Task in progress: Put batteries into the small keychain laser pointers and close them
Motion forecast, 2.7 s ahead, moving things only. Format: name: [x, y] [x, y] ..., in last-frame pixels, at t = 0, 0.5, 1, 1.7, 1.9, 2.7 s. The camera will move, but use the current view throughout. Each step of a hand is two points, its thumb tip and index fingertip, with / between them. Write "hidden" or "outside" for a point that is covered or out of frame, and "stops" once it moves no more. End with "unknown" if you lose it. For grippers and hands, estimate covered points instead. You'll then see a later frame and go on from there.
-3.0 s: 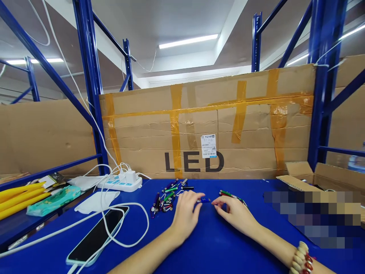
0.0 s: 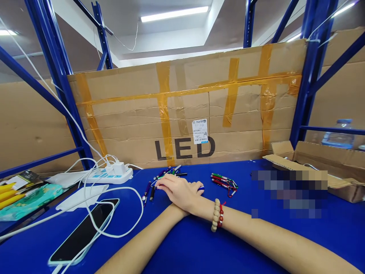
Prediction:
blue keychain laser pointer: [201, 188] [189, 180] [195, 181] [195, 185] stops
left hand: [205, 189]/[207, 189] [196, 179]/[196, 180] [200, 184]/[203, 183] [198, 187]/[202, 187] [198, 187]/[202, 187] [195, 188]/[198, 185]
right hand: [170, 180]/[163, 185] [205, 171]/[202, 171] [201, 178]/[198, 178] [198, 186]/[198, 187] [197, 185]/[199, 187] [196, 188]/[199, 186]

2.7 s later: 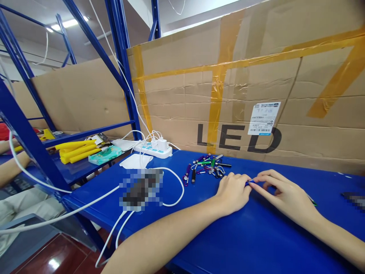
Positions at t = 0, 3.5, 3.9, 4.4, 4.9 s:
blue keychain laser pointer: [249, 182] hidden [243, 182] [241, 175] [239, 175]
left hand: [249, 186]/[251, 183] [248, 188]/[252, 189] [248, 185]/[251, 187] [245, 178]/[246, 182] [243, 177]/[244, 182]
right hand: [253, 187]/[253, 185] [206, 170]/[204, 170] [229, 162]/[226, 161] [249, 172]/[245, 171] [248, 174]/[244, 174]

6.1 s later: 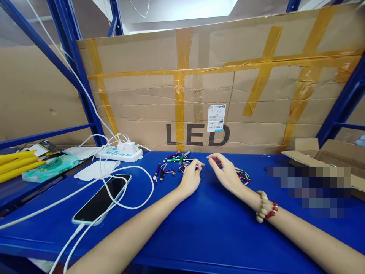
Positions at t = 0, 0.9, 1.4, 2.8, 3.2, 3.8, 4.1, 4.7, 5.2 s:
blue keychain laser pointer: [197, 167] [217, 184] [218, 184] [194, 164] [197, 164] [196, 165] [196, 165] [209, 169] hidden
left hand: [199, 168]/[201, 169] [221, 187]/[226, 188] [221, 188]/[226, 188] [197, 162]/[199, 163] [200, 165]/[203, 165] [198, 166]/[203, 164] [198, 167]/[203, 163] [213, 169]/[215, 173] [252, 217]/[247, 212]
right hand: [210, 159]/[207, 159] [187, 165]/[183, 164] [191, 164]/[187, 163] [202, 163]/[200, 162] [203, 162]/[200, 160] [201, 165]/[198, 164] [201, 165]/[198, 162] [211, 155]/[205, 159] [195, 176]/[188, 170]

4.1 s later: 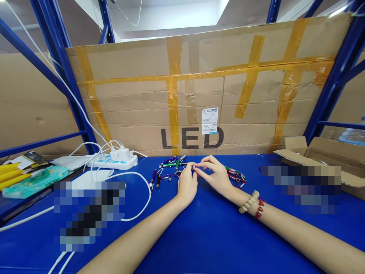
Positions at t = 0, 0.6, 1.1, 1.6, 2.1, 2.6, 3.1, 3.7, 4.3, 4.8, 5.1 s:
blue keychain laser pointer: [193, 169] [205, 173] hidden hidden hidden hidden hidden hidden hidden [195, 168] [195, 167]
left hand: [195, 171]/[199, 166] [209, 172]/[211, 177] [250, 220]/[246, 215] [251, 221]/[248, 213] [250, 223]/[245, 215] [252, 221]/[243, 213] [249, 216]/[244, 209] [252, 222]/[247, 210] [251, 221]/[245, 213] [201, 165]/[203, 171] [203, 163]/[201, 167]
right hand: [197, 169]/[194, 166] [206, 158]/[201, 162] [192, 180]/[185, 175] [192, 182]/[186, 178] [190, 183]/[187, 181] [189, 184]/[189, 183] [191, 179]/[190, 180] [189, 178]/[183, 171] [183, 179]/[183, 175] [196, 172]/[193, 175] [200, 173]/[194, 175]

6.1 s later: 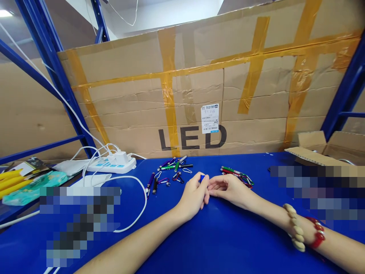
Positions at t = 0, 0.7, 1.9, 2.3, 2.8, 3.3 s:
left hand: [211, 175]/[209, 184] [209, 176]/[209, 185] [207, 172]/[207, 178] [205, 171]/[206, 178] [204, 177]/[206, 179] [190, 179]/[193, 181]
right hand: [206, 194]/[205, 189] [212, 188]/[208, 182] [204, 194]/[205, 204] [206, 191]/[210, 202] [210, 187]/[213, 196] [211, 186]/[213, 194]

